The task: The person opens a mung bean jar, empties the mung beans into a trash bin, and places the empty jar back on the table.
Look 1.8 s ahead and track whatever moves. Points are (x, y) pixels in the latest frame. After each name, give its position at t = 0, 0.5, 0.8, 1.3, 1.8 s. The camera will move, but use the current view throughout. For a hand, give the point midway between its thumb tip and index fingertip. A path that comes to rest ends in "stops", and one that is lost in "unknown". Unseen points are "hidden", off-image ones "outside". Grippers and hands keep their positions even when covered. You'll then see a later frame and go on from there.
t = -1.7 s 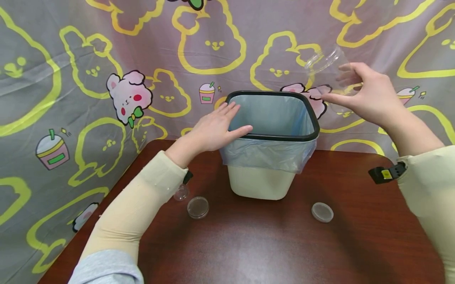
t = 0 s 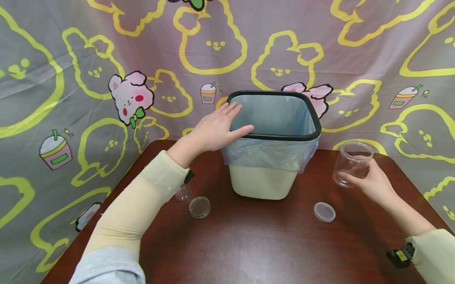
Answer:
clear plastic jar: (353, 164) (355, 173) (351, 176) (347, 182) (348, 183)
right hand: (347, 168) (348, 176) (347, 178) (344, 185) (345, 184)

